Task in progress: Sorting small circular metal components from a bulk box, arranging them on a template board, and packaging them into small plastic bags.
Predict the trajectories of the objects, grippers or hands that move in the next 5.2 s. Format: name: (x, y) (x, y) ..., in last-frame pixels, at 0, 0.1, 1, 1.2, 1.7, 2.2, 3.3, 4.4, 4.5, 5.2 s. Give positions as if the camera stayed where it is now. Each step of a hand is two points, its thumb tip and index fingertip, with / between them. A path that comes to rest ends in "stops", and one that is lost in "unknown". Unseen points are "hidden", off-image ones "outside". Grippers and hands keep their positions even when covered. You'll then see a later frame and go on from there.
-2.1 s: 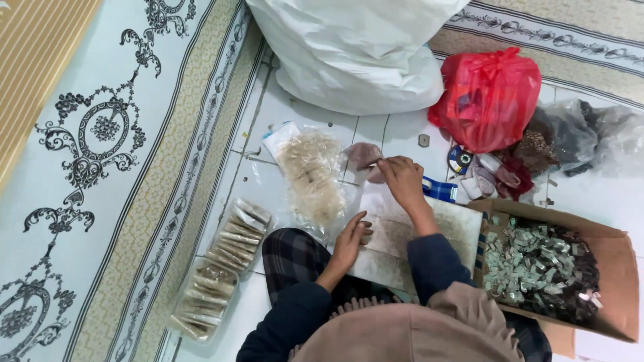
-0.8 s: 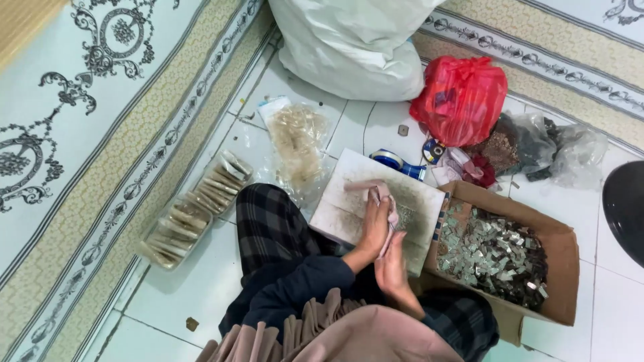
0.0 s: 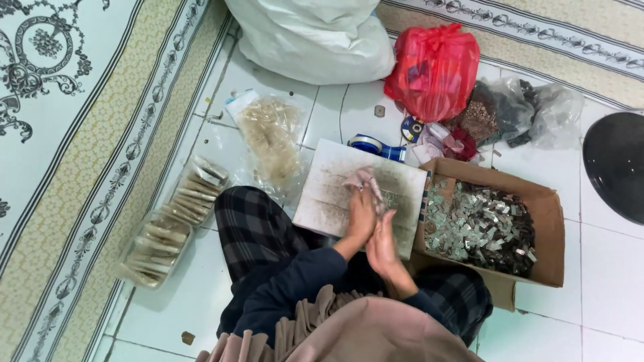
pink wiping cloth: (366, 185) (359, 189) (318, 122) (320, 125) (326, 131) stops
left hand: (361, 189)/(366, 195) (352, 184)/(359, 192) (327, 132)/(308, 133) (374, 133)/(366, 117) (414, 230)/(414, 232) (419, 223)/(419, 221) (366, 174)/(366, 167) (406, 229)/(405, 226) (406, 229)/(406, 226) (408, 229)/(404, 235)
right hand: (394, 207)/(365, 196) (383, 211)/(356, 200) (395, 253)/(385, 243) (440, 244)/(438, 235) (427, 235)/(427, 224) (441, 234)/(438, 223) (375, 178)/(379, 166) (430, 231)/(430, 220) (431, 231)/(430, 221) (434, 225)/(434, 221)

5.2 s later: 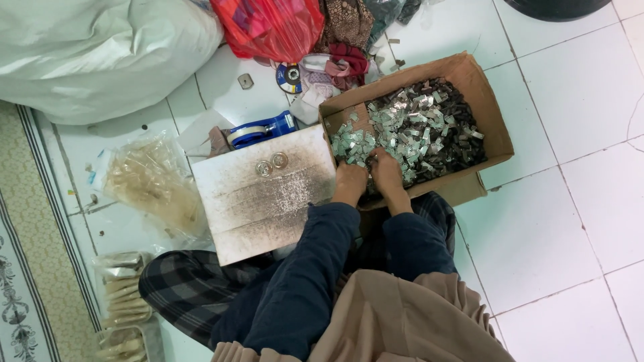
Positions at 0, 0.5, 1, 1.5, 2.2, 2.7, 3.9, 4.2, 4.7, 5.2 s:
round metal component: hidden hidden (326, 173) (262, 183) stops
round metal component: hidden (382, 150) (348, 160) (278, 178) stops
round metal component: hidden hidden hidden hidden hidden hidden (346, 152) (344, 148) (333, 156) (266, 202)
round metal component: hidden hidden hidden hidden hidden hidden hidden (362, 150) (348, 156) (286, 193)
left hand: (357, 177)/(358, 184) (365, 176)/(364, 178) (319, 180)/(317, 174) (258, 191)/(247, 180) (357, 185)/(358, 188) (353, 178)/(357, 185) (354, 152)/(350, 152) (353, 149)/(348, 150) (342, 154)/(340, 158) (262, 202)/(259, 206)
right hand: (373, 162)/(371, 157) (379, 153)/(380, 145) (350, 164)/(352, 156) (273, 182)/(273, 170) (369, 181)/(364, 181) (369, 180)/(362, 177) (356, 176)/(354, 170) (361, 159)/(361, 155) (333, 169)/(340, 148) (271, 208)/(266, 191)

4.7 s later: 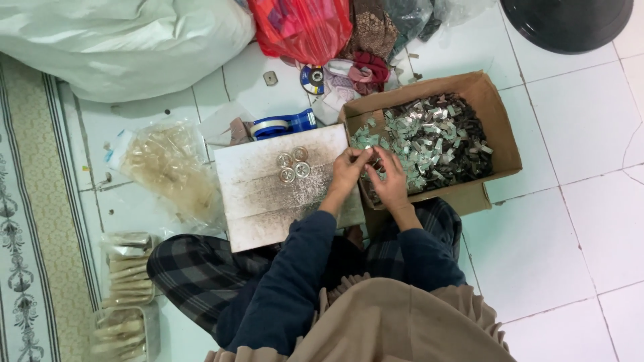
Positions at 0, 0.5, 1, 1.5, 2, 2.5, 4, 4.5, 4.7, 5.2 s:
round metal component: (356, 157) (287, 195) (294, 187) stops
round metal component: (372, 157) (307, 188) (306, 181) stops
round metal component: hidden hidden hidden hidden hidden (374, 149) (362, 171) (294, 202) stops
round metal component: hidden hidden hidden hidden hidden (394, 157) (381, 165) (310, 198) (311, 197) (310, 193)
left hand: (371, 152)/(367, 157) (292, 191)/(287, 194) (348, 167)/(352, 162) (373, 182)/(374, 185) (378, 166)/(379, 159) (378, 152)/(380, 145) (355, 178)/(355, 168) (287, 210)/(286, 198) (290, 208)/(282, 193) (384, 172)/(390, 160)
right hand: (364, 163)/(374, 144) (301, 196)/(299, 179) (382, 162)/(379, 158) (385, 186)/(383, 191) (388, 168)/(389, 166) (397, 155)/(395, 152) (388, 167)/(387, 167) (312, 203)/(313, 199) (314, 198)/(316, 191) (392, 169)/(390, 158)

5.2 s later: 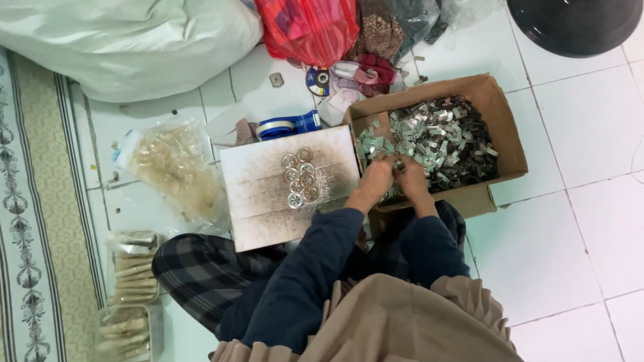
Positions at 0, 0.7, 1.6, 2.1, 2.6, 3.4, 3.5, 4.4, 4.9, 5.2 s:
round metal component: hidden hidden (390, 153) (387, 159) (316, 219) (301, 208) (300, 209) hidden hidden hidden
round metal component: hidden hidden (405, 149) (398, 157) (326, 216) (308, 202) (306, 205) (297, 216) stops
left hand: (390, 171)/(396, 158) (380, 163)/(382, 156) (392, 159)/(398, 143) (397, 166)/(395, 151) (325, 229)/(320, 222) (297, 216)/(295, 209) (295, 219)/(295, 210) (191, 224)/(192, 215) (194, 222)/(199, 212) (194, 221)/(198, 212)
right hand: (397, 168)/(396, 157) (395, 168)/(399, 165) (398, 152)/(400, 150) (399, 155)/(398, 155) (325, 224)/(325, 203) (311, 207)/(315, 193) (312, 207)/(315, 193) (220, 204)/(209, 196) (221, 195)/(225, 193) (201, 180)/(204, 176)

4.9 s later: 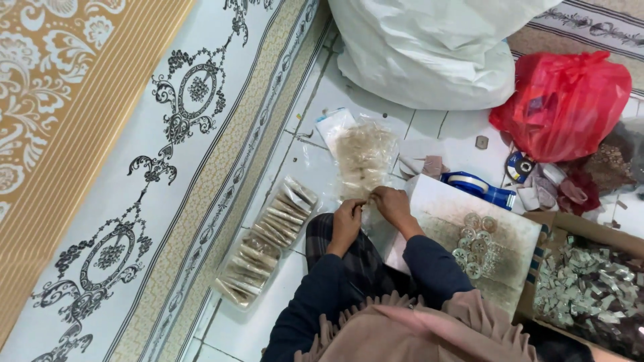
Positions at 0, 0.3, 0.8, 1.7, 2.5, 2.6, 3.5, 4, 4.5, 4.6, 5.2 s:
small clear plastic bag: (366, 206) (375, 197) (387, 221) (437, 257) (432, 255) (429, 252) (454, 255) (459, 240) (460, 238) (474, 241) (463, 235)
round metal component: (472, 221) (472, 221) (472, 221) (472, 221) (472, 221) (472, 221) (472, 221) (472, 221) (472, 221) (472, 221) (458, 215)
round metal component: (489, 224) (489, 224) (489, 224) (489, 224) (489, 224) (489, 224) (469, 215) (481, 230) hidden hidden hidden
left hand: (356, 206)/(364, 201) (355, 205)/(362, 200) (376, 190)/(375, 194) (440, 242)/(424, 250) (436, 238)/(431, 234) (441, 246)/(426, 229) (446, 238)/(454, 225) (451, 225)/(461, 214) (464, 223)/(475, 209) (469, 223)/(481, 208) (459, 214)/(472, 202)
right hand: (374, 195)/(374, 195) (388, 179)/(387, 176) (402, 232)/(394, 228) (467, 256)/(461, 246) (437, 254)/(441, 250) (434, 253)/(438, 250) (464, 224)/(475, 207) (487, 232)/(495, 230) (487, 219)/(490, 211) (475, 213)/(483, 204) (455, 218)/(462, 212)

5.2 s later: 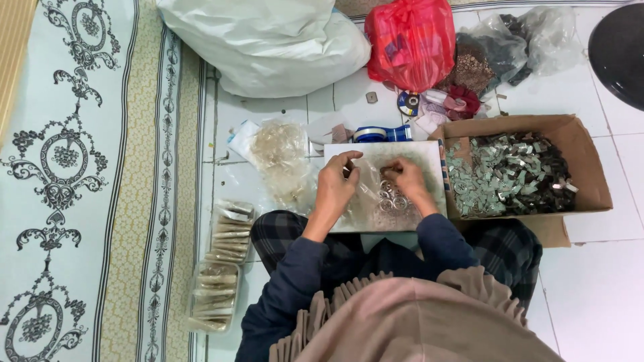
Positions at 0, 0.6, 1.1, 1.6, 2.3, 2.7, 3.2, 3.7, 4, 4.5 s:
small clear plastic bag: (366, 186) (369, 185) (368, 186) (367, 186) (361, 189) (365, 194) (375, 187) (369, 191) (374, 190) (376, 195)
left hand: (355, 170)/(360, 155) (353, 167)/(357, 150) (354, 173)/(357, 158) (351, 174)/(355, 158) (346, 176)/(349, 159) (350, 180)/(353, 162) (359, 170)/(363, 152) (350, 180)/(353, 161) (356, 179)/(359, 162) (357, 183)/(361, 165)
right hand: (384, 175)/(387, 167) (393, 160)/(393, 153) (383, 197)/(385, 182) (381, 188)/(385, 174) (377, 200)/(380, 180) (374, 195)/(378, 186) (380, 172)/(387, 157) (382, 215)/(402, 199) (382, 215)/(395, 200) (383, 215)/(394, 203)

